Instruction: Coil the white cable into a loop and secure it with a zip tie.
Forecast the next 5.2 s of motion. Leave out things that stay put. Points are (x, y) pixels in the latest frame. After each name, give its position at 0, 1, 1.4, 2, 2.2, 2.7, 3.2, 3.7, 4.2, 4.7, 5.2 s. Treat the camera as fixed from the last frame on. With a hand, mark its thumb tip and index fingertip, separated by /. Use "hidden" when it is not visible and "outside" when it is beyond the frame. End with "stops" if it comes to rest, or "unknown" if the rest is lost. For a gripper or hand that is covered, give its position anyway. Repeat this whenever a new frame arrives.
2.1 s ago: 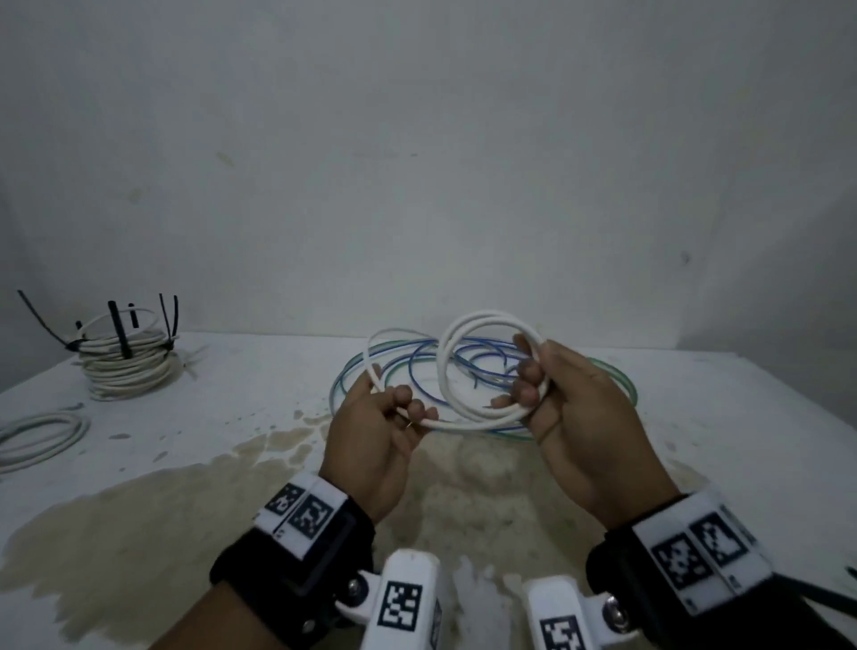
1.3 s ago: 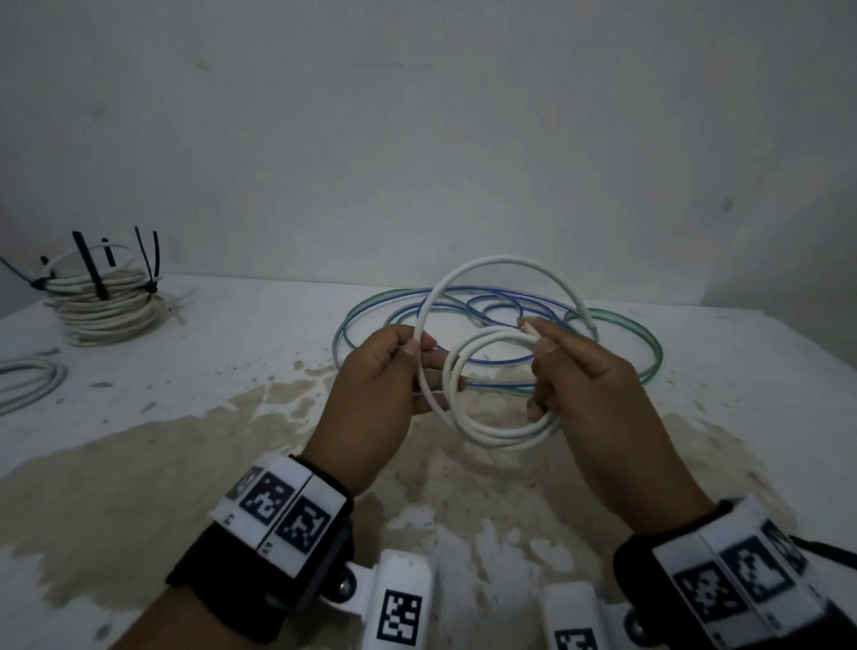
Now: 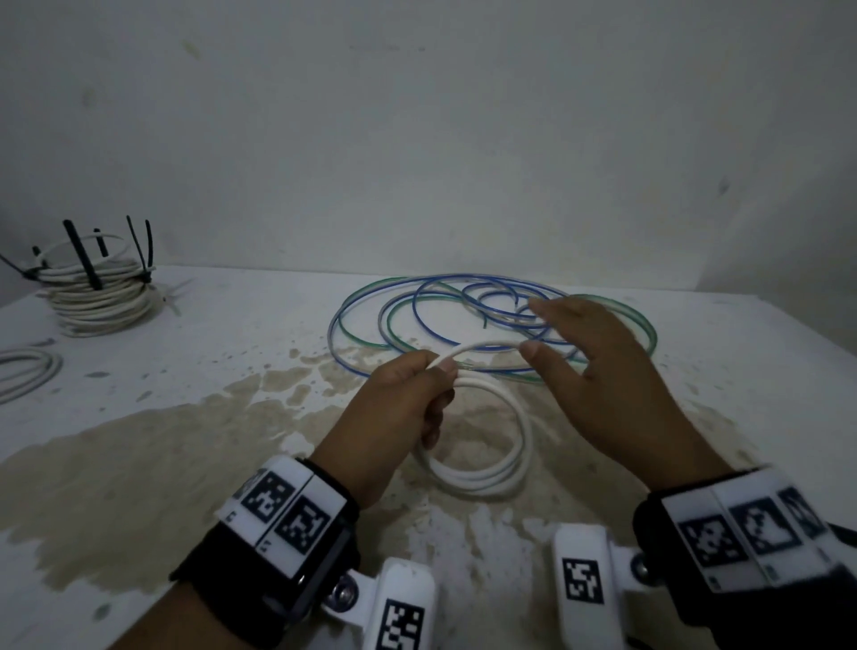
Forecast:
white cable: (477, 429) (478, 426) (491, 423) (724, 494) (782, 538) (732, 509) (706, 507) (678, 493) (668, 485) (614, 420) (559, 369)
white zip tie: hidden hidden hidden hidden hidden hidden hidden outside outside (818, 390) (548, 327)
left hand: (445, 363)/(449, 385) (433, 359)/(456, 381) (461, 338)/(484, 370) (721, 386)/(731, 425) (763, 422)/(795, 450) (687, 420)/(715, 416) (670, 421)/(691, 409) (641, 409)/(669, 409) (631, 405)/(655, 401) (566, 360)/(586, 349) (528, 331)/(545, 347)
right hand: (522, 338)/(521, 308) (496, 358)/(478, 384) (504, 355)/(480, 342) (721, 384)/(719, 403) (788, 427)/(784, 438) outside outside outside outside (825, 386)/outside (572, 364)/(605, 374)

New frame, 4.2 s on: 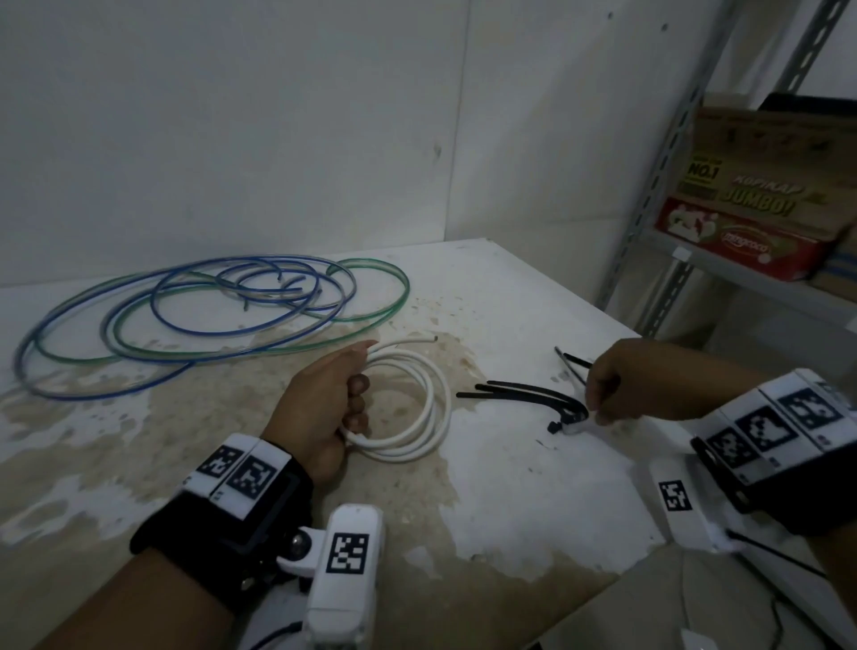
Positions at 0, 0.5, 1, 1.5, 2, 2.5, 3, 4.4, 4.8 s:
white cable: (399, 403) (352, 364) (283, 332) (254, 372) (243, 394) (257, 397) (260, 402) (276, 374) (265, 393)
white zip tie: (573, 371) (438, 298) (257, 294) (197, 289) (202, 301) (256, 303) (257, 309) (280, 322) (276, 310)
left hand: (361, 348)/(378, 338) (298, 322)/(316, 307) (252, 303)/(269, 315) (227, 309)/(250, 309) (229, 319)/(230, 294) (240, 321)/(254, 311) (242, 322)/(257, 325) (257, 333)/(281, 341) (258, 327)/(283, 340)
right hand: (592, 416)/(589, 413) (443, 294)/(458, 300) (291, 324)/(315, 326) (244, 317)/(257, 335) (238, 326)/(248, 297) (272, 293)/(262, 280) (268, 294)/(255, 286) (259, 329)/(257, 341) (265, 301)/(261, 318)

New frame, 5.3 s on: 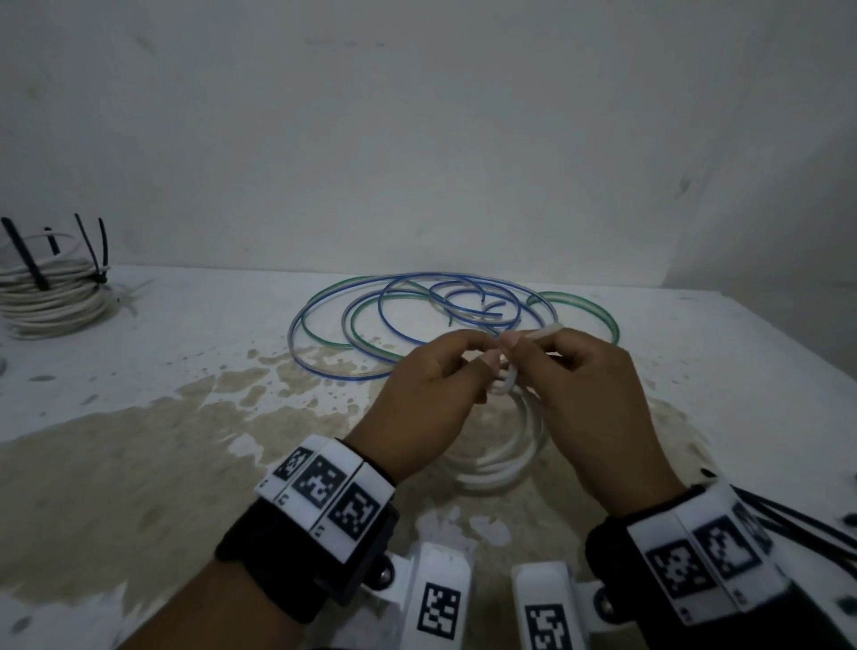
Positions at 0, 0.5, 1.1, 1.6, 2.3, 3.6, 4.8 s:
white cable: (495, 433) (494, 449) (505, 447) (510, 441) (513, 431) (508, 399) (90, 399)
white zip tie: (522, 348) (498, 354) (523, 338) (527, 327) (538, 328) (585, 309) (26, 302)
left hand: (495, 349)/(509, 350) (493, 362)/(501, 375) (503, 358)/(515, 354) (506, 362)/(514, 369) (485, 359)/(492, 377) (489, 353)/(503, 363) outside
right hand: (509, 333)/(501, 351) (480, 357)/(482, 367) (506, 341)/(511, 364) (511, 347)/(508, 356) (524, 341)/(528, 357) (566, 319)/(559, 337) outside/(36, 323)

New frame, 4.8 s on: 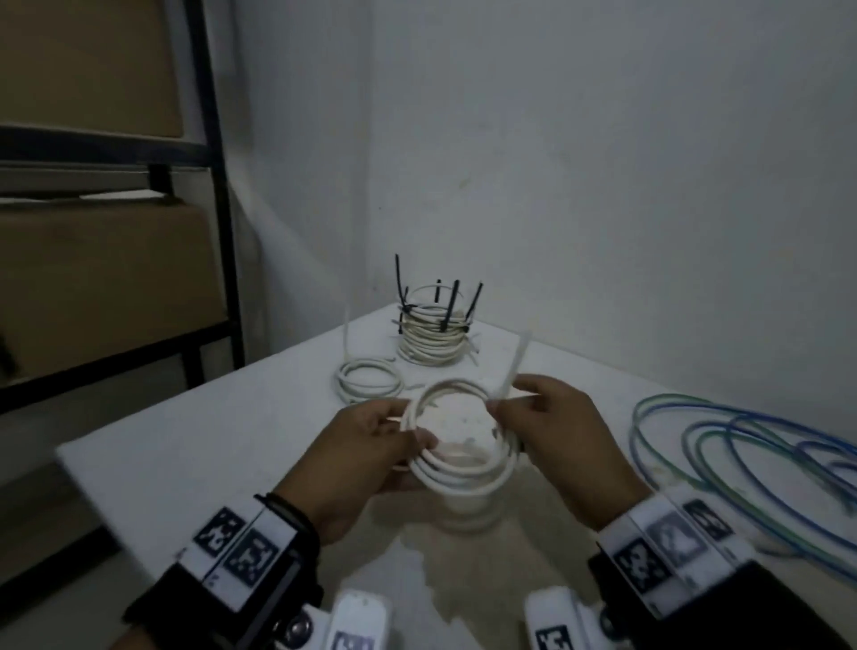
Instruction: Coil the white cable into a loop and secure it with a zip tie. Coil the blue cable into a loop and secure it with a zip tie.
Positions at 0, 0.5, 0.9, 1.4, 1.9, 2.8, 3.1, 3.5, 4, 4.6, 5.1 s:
white cable: (459, 437) (378, 363) (372, 379) (368, 382) (362, 373) stops
white zip tie: (513, 369) (390, 310) (384, 327) (384, 327) (383, 325) hidden hidden hidden hidden hidden hidden
blue cable: (783, 476) (783, 476) (783, 476) (783, 476) (783, 476) (783, 476) (751, 480) (799, 452) (719, 473) (759, 551) (769, 537)
left hand: (425, 435)/(437, 421) (354, 357)/(338, 375) (347, 364)/(323, 385) (347, 366)/(330, 391) (318, 320)/(306, 310) (820, 539)/(830, 541) (801, 545)/(813, 544) (795, 541)/(796, 521) (783, 429)/(846, 466) outside outside
right hand: (483, 398)/(494, 380) (395, 361)/(402, 364) (388, 371)/(395, 375) (394, 369)/(396, 373) (472, 392)/(467, 406) outside outside outside outside outside outside

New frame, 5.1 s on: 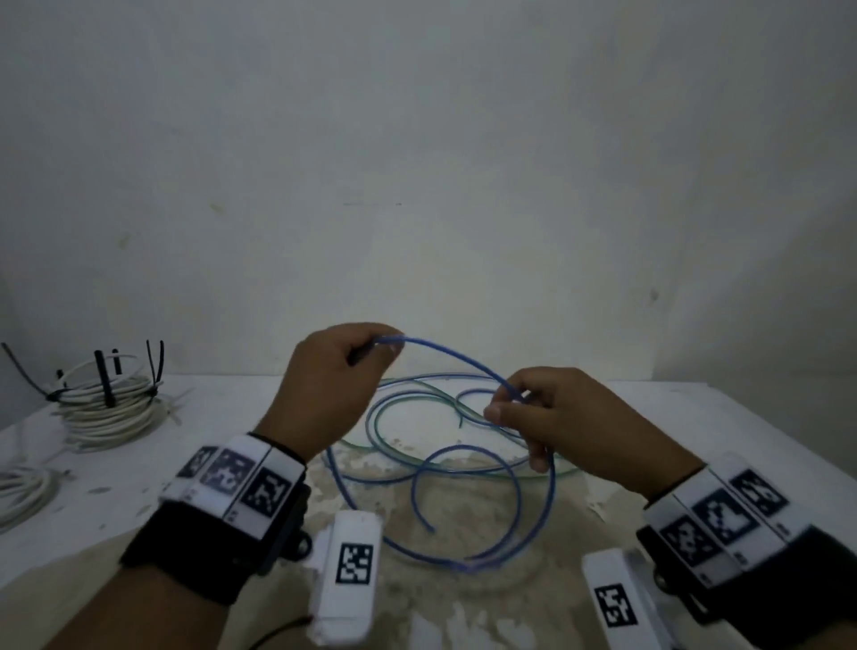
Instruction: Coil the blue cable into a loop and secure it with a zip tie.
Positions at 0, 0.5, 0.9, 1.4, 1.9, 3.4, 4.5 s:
blue cable: (442, 462) (436, 461) (463, 483) (480, 520) (480, 529) (459, 520) (518, 383)
left hand: (390, 335)/(402, 339) (383, 345)/(406, 337) (419, 374)/(431, 361) (434, 424)/(446, 420) (460, 446)/(469, 442) (440, 429)/(453, 430) (441, 426)/(470, 431)
right hand: (485, 405)/(497, 422) (479, 454)/(458, 458) (508, 447)/(506, 413) (517, 442)/(501, 451) (504, 458)/(488, 466) (480, 453)/(449, 468) (612, 260)/(603, 258)

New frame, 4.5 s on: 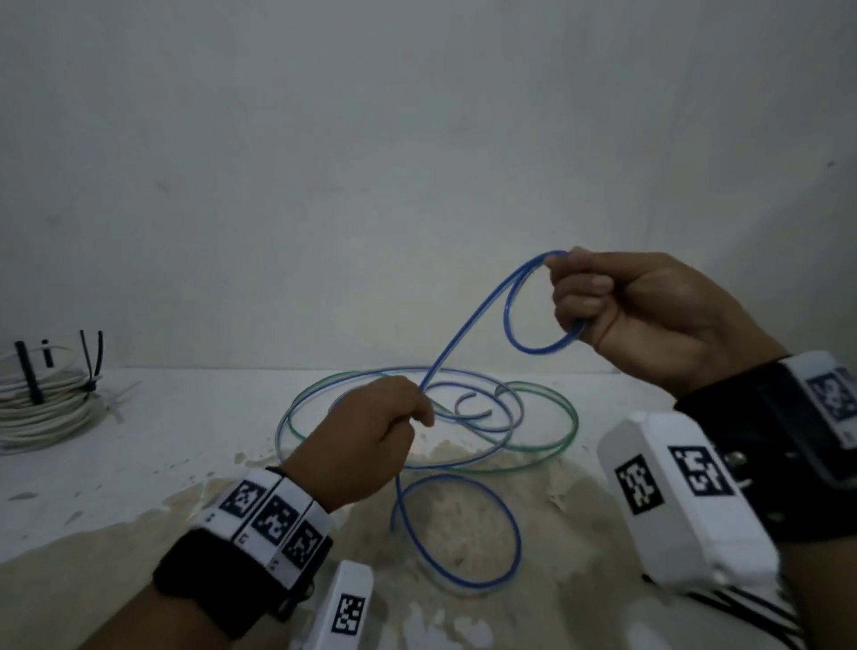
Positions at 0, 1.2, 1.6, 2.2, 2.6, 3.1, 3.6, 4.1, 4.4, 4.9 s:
blue cable: (482, 375) (439, 408) (443, 444) (414, 437) (405, 446) (431, 460) (443, 409) (389, 390) (387, 406) (427, 461)
left hand: (400, 421)/(430, 426) (411, 377)/(415, 402) (453, 437)/(451, 454) (438, 397)/(439, 423) (424, 391)/(423, 414) (429, 369)/(445, 381) (412, 343)/(445, 374) (349, 348)/(384, 352) (350, 369)/(371, 371) (388, 427)/(409, 440)
right hand: (573, 250)/(565, 248) (491, 361)/(482, 353) (474, 375)/(474, 363) (442, 385)/(409, 410) (427, 410)/(406, 437) (437, 397)/(430, 430) (448, 332)/(438, 341) (403, 458)/(399, 446) (431, 501)/(440, 530) (497, 418)/(502, 402)

